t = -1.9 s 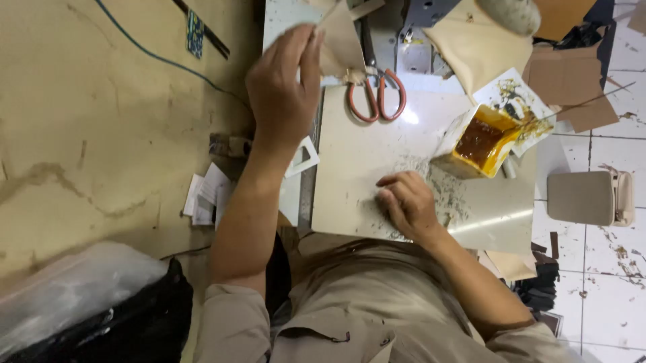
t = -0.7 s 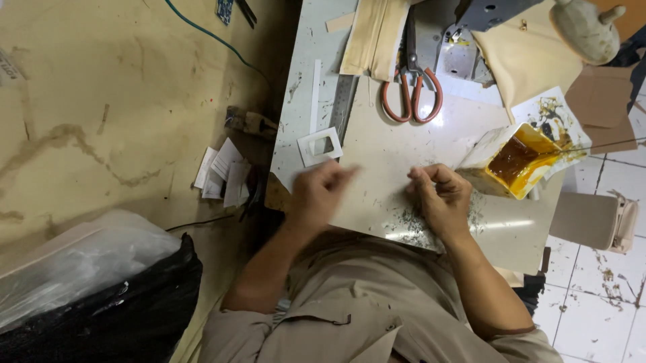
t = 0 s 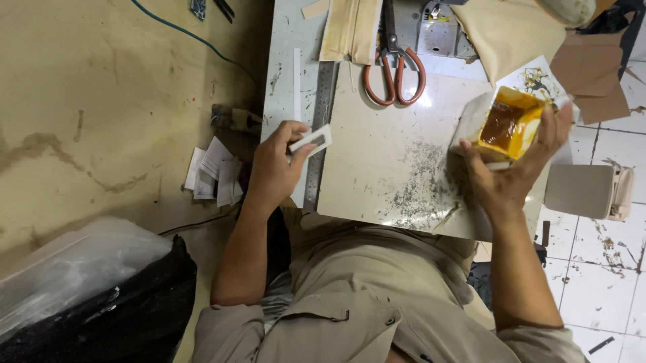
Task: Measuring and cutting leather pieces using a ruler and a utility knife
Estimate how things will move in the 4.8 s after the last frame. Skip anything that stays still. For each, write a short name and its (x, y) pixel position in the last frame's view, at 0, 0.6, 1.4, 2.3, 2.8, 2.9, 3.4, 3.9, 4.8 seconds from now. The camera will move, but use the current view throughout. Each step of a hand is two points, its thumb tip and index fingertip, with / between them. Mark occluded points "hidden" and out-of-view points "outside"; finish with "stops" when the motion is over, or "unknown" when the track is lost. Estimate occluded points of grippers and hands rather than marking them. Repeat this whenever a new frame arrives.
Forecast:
white card template with window: (311, 140) (394, 167) (377, 160) stops
beige leather tag with strap: outside outside outside outside outside outside outside outside (334, 167)
left hand: (313, 146)/(307, 132) (400, 165)/(401, 143) (357, 96)/(348, 83) outside outside outside outside outside (323, 161)/(324, 175)
right hand: (463, 140)/(551, 110) (416, 174)/(433, 141) (415, 144)/(409, 132) (400, 134)/(400, 120) (394, 138)/(394, 126) (394, 138)/(393, 126) (395, 137)/(393, 125) (395, 138)/(395, 127) (351, 148)/(348, 167)

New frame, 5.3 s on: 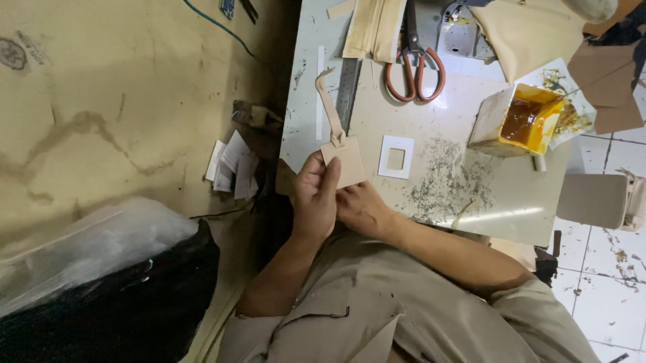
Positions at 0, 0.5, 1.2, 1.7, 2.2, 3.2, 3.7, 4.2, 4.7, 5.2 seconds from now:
beige leather tag with strap: (344, 162) (372, 162) (408, 145) (430, 156) (434, 150) (429, 157) (426, 159) (427, 158) (426, 156) (425, 173)
steel ruler: (345, 106) (392, 162) (492, 192) (538, 251) (467, 220) (454, 217) (450, 217) (451, 217) (454, 216) (482, 217)
left hand: (333, 157)/(343, 152) (362, 162)/(362, 142) (397, 150)/(392, 125) (418, 160)/(418, 138) (410, 168)/(400, 140) (406, 181)/(393, 160) (402, 183)/(389, 162) (403, 183)/(391, 163) (402, 181)/(392, 159) (402, 166)/(406, 157)
right hand: (336, 206)/(337, 202) (392, 251)/(396, 204) (473, 264)/(465, 231) (539, 236)/(533, 230) (492, 217)/(485, 209) (477, 212)/(472, 205) (473, 213)/(468, 204) (473, 212)/(469, 205) (477, 211)/(471, 202) (502, 211)/(493, 203)

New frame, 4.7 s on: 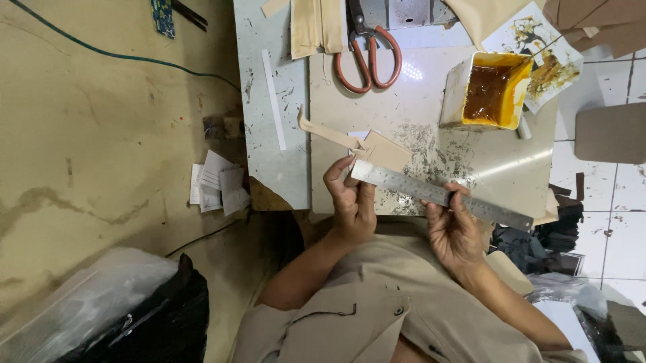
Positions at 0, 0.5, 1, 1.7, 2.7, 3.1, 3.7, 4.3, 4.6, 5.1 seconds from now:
beige leather tag with strap: (384, 154) (378, 179) (386, 178) stops
steel ruler: (442, 196) (472, 192) stops
left hand: (366, 182)/(350, 162) (355, 173)/(359, 162) (360, 178)/(364, 168) stops
right hand: (456, 194)/(450, 186) (484, 191)/(475, 182) (480, 193)/(470, 184) stops

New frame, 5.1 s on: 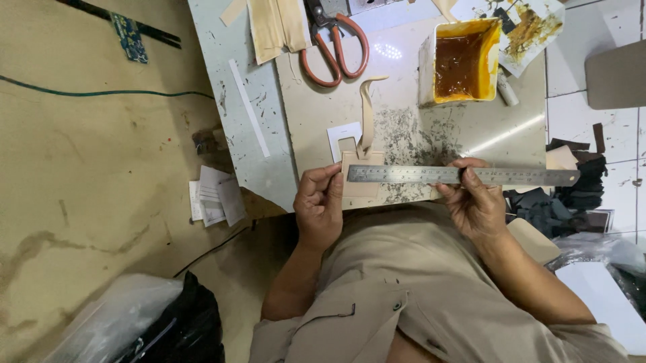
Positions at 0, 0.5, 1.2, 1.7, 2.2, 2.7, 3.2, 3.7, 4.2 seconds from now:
beige leather tag with strap: (362, 174) (362, 175) (361, 174) (361, 175) (361, 175) (326, 151) (306, 100) (301, 87) (301, 88)
steel ruler: (462, 175) (464, 176) (461, 176) (461, 176) (461, 176) (464, 164) (449, 157) (477, 157) (455, 154)
left hand: (337, 178)/(336, 168) (337, 178)/(336, 167) (338, 178)/(336, 168) (337, 178)/(337, 167) (336, 179)/(335, 168) (294, 154)/(299, 144) (273, 107)/(276, 99) (295, 105)/(281, 93) (275, 50)/(239, 39)
right hand: (468, 173)/(458, 165) (468, 172)/(459, 165) (469, 172)/(458, 164) (469, 172)/(459, 165) (468, 173)/(457, 165) (472, 160)/(463, 152) (450, 156)/(439, 139) (470, 155)/(467, 133) (460, 162)/(447, 142)

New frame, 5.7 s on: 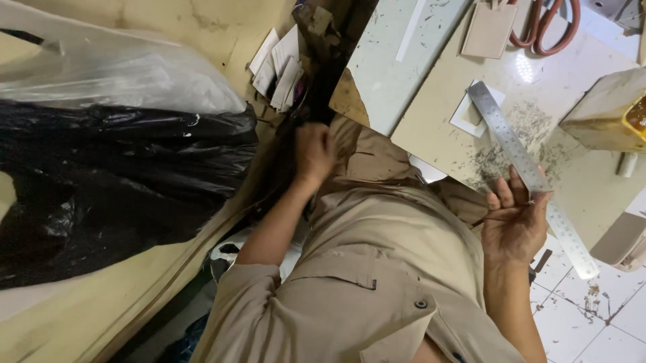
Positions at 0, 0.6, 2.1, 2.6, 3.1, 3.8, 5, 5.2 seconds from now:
steel ruler: (532, 179) (528, 173) (508, 173) (492, 179) (528, 179) (544, 208) (518, 189) (514, 187)
small beige leather rectangle: hidden hidden hidden outside outside (530, 119) (518, 117) (517, 116)
left hand: (331, 133)/(330, 137) (304, 134)/(301, 145) outside outside outside (501, 145)/(513, 131) (516, 123)/(502, 97) (513, 117)/(503, 97)
right hand: (547, 193)/(537, 168) (558, 197)/(520, 175) (503, 185)/(504, 187) (493, 190)/(501, 200) (526, 179)/(523, 178) (539, 206)/(534, 202) (508, 200)/(520, 171) (509, 201)/(520, 175)

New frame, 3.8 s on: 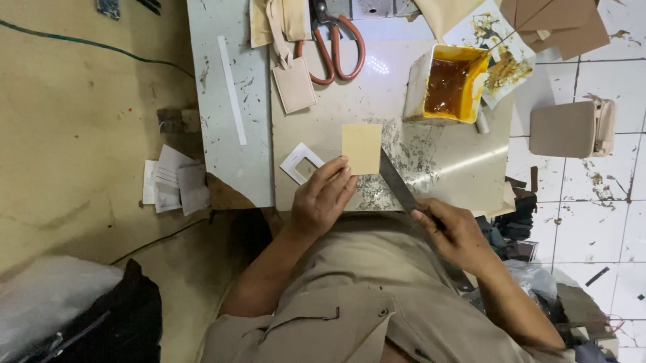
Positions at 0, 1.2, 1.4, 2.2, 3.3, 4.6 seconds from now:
steel ruler: (419, 214) (402, 197) (401, 193) (390, 184) (381, 176) (380, 175)
left hand: (354, 179)/(350, 168) (358, 151)/(336, 135) (355, 146)/(337, 134) stops
right hand: (413, 215)/(409, 211) (401, 208)/(394, 182) (405, 207)/(399, 182) (405, 207)/(397, 184) (378, 136)/(377, 139) (364, 141)/(368, 137)

